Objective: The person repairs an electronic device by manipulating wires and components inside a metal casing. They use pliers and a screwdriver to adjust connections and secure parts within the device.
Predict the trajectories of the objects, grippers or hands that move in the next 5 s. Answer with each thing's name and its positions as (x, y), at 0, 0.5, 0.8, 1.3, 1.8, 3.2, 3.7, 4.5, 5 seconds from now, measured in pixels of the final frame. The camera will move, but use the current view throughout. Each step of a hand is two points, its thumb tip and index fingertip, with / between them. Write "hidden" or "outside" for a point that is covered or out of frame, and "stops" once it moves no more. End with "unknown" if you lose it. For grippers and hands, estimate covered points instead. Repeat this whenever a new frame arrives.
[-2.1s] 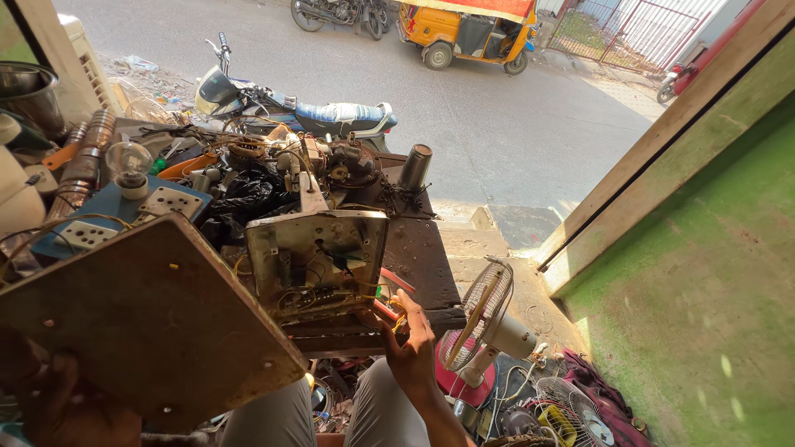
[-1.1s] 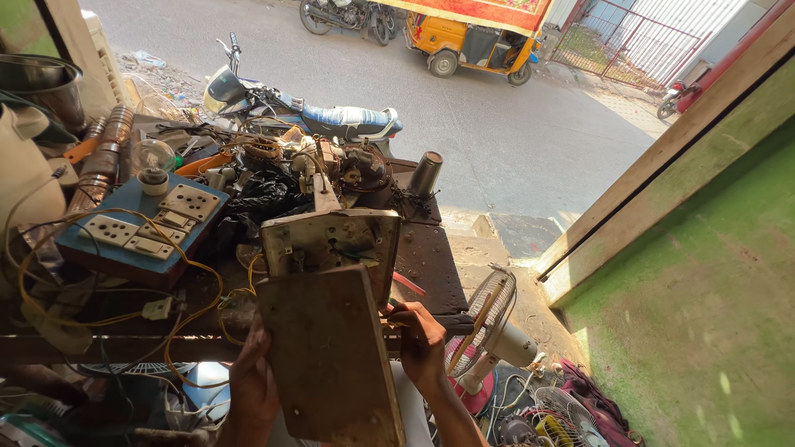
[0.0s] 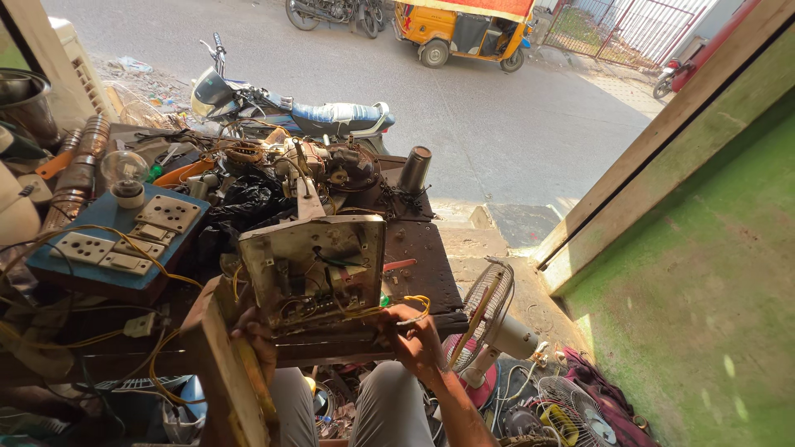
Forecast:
rusty square metal cover plate: (227, 366) (261, 312) (258, 325) (264, 342) (292, 293) (300, 280) stops
square metal device casing with neck: (314, 271) (284, 262) (284, 262) (284, 262) (284, 262) (263, 214) (251, 217) (238, 222) (232, 215)
yellow and black lead wires: (391, 309) (353, 314) (367, 246) (315, 194) (333, 200) (349, 190) (348, 194) (345, 208) (347, 211)
left hand: (213, 324)/(242, 291) (192, 290)/(216, 260) (193, 294)/(219, 266) (188, 309)/(208, 274) (229, 285)/(219, 251) (261, 271)/(227, 250) (262, 269)/(222, 242) (243, 265)/(241, 233) (248, 267)/(236, 247)
right hand: (387, 324)/(378, 317) (390, 316)/(371, 298) (389, 233)/(385, 220) (319, 170)/(314, 163) (357, 182)/(342, 179) (315, 250)/(337, 217) (314, 258)/(335, 222) (314, 253)/(317, 226) (321, 251)/(324, 225)

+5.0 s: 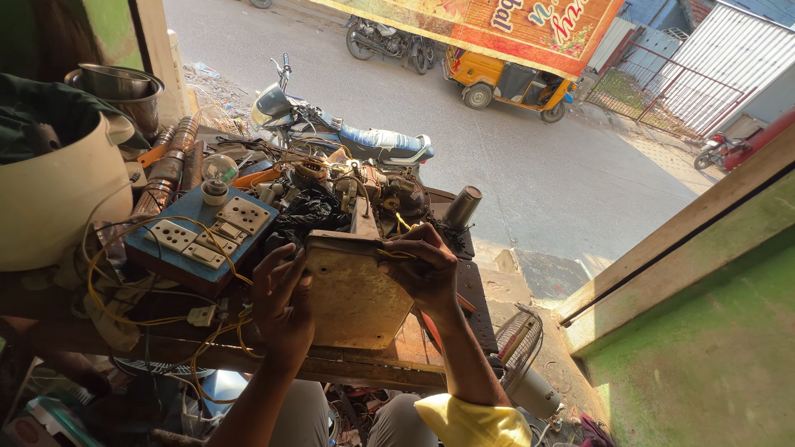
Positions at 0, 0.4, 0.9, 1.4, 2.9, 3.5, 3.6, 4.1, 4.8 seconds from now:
yellow and black lead wires: (400, 233) (396, 234) (414, 253) stops
left hand: (308, 274)/(303, 254) (306, 271)/(293, 238) (297, 269)/(312, 246) (307, 263)/(317, 244) (339, 256)/(312, 226) (372, 282)/(350, 248) (376, 282)/(352, 249) (371, 284)/(345, 245) (317, 276)/(317, 264)
right hand: (378, 270)/(386, 245) (375, 266)/(385, 234) (363, 338)/(402, 299) (378, 320)/(390, 299) (385, 255)/(377, 241) (382, 247)/(391, 247) (380, 246)/(384, 244) (388, 257)/(390, 251) (399, 279)/(413, 250)

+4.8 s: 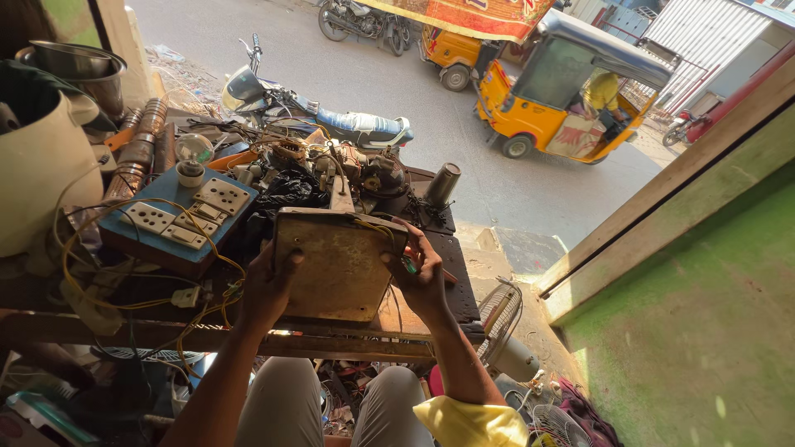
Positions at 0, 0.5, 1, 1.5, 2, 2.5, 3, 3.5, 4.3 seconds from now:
rusty square metal cover plate: (337, 268) (334, 269) (319, 256) (314, 245) (321, 251) (349, 268) (355, 265) stops
square metal device casing with neck: (342, 211) (341, 211) (333, 198) (325, 184) (335, 189) (355, 215) (363, 214) stops
green-handled screwdriver: (409, 262) (409, 262) (409, 262) (409, 262) (409, 262) (409, 262) (409, 262) (409, 262) (425, 269)
left hand: (300, 255)/(300, 245) (303, 266)/(301, 249) (298, 265)/(293, 248) (293, 262)/(287, 244) (304, 265)/(296, 247) (327, 279)/(316, 266) (328, 285)/(298, 264) (376, 331)/(373, 317) (385, 321)/(383, 309)
right hand: (382, 254)/(394, 225) (381, 253)/(393, 221) (358, 313)/(372, 284) (371, 297)/(365, 297) (374, 304)/(376, 293) (433, 284)/(432, 274) (418, 322)/(414, 309) (390, 325)/(385, 314) (423, 273)/(424, 260)

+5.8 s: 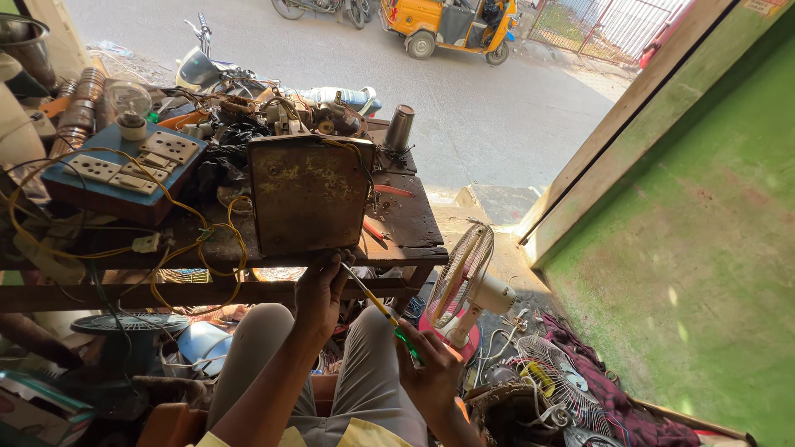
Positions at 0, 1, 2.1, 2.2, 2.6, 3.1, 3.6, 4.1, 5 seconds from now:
green-handled screwdriver: (395, 325) (402, 305) (394, 296) (394, 295) (389, 295) (391, 294) (385, 293) (383, 296) (372, 298)
left hand: (336, 260)/(337, 254) (345, 248)/(346, 239) (349, 235)/(347, 226) (349, 237)/(347, 227) (348, 242)/(349, 228) (352, 236)/(346, 228) (353, 236)/(345, 228) (351, 237)/(346, 229) (350, 267)/(370, 262)
right hand: (399, 337)/(403, 320) (406, 323)/(397, 308) (391, 310)/(389, 295) (390, 307)/(391, 294) (388, 303)/(389, 293) (385, 307)/(386, 292) (377, 307)/(378, 292) (376, 298)/(392, 288) (384, 287)/(370, 306)

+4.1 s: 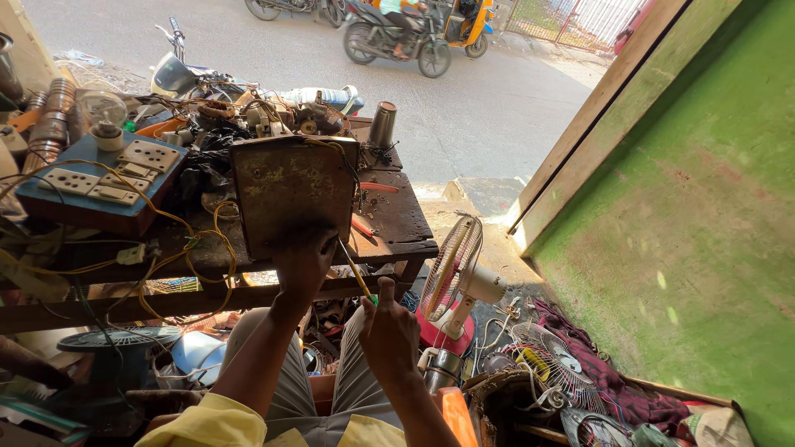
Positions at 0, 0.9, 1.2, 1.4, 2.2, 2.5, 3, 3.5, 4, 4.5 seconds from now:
green-handled screwdriver: (370, 297) (361, 300) (359, 306) (360, 297) (356, 289) (360, 303) (357, 305) (422, 347) (418, 350) (405, 354)
left hand: (337, 240)/(331, 233) (337, 270)/(357, 264) (342, 272)/(353, 275) (345, 271)/(354, 276) (340, 267)/(355, 267) (342, 267)/(353, 271) (341, 271)/(348, 277) (390, 264)/(389, 251) (393, 219)/(392, 218) (317, 242)/(313, 229)
right hand: (365, 299)/(380, 288) (372, 288)/(359, 308) (359, 313)/(366, 301) (358, 317)/(356, 301) (358, 308)/(360, 301) (371, 306)/(364, 303) (368, 309)/(357, 299) (413, 348)/(418, 325) (413, 357)/(415, 337) (407, 368)/(405, 347)

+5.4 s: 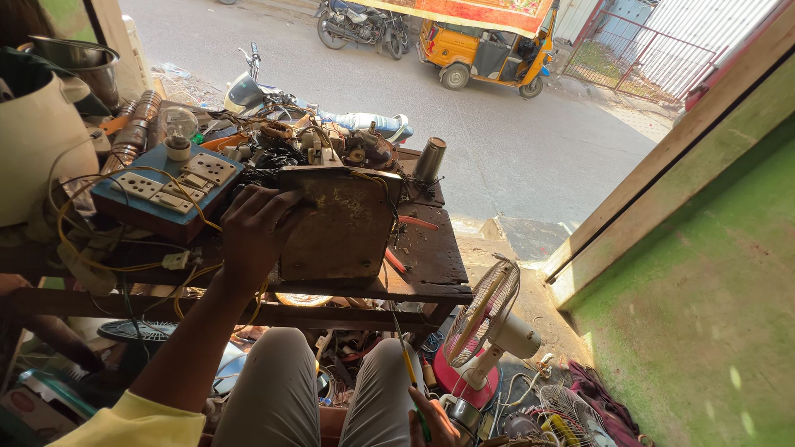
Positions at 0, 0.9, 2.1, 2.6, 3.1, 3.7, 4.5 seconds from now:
green-handled screwdriver: (416, 397) (329, 282) (307, 279) (307, 274) (306, 272) (293, 282) (294, 281)
right hand: (415, 414)/(416, 390) (334, 309)/(329, 303) (291, 335)/(303, 322) (287, 293)/(293, 288) (279, 290)/(271, 289) (273, 342)/(261, 319) (269, 333)/(257, 315)

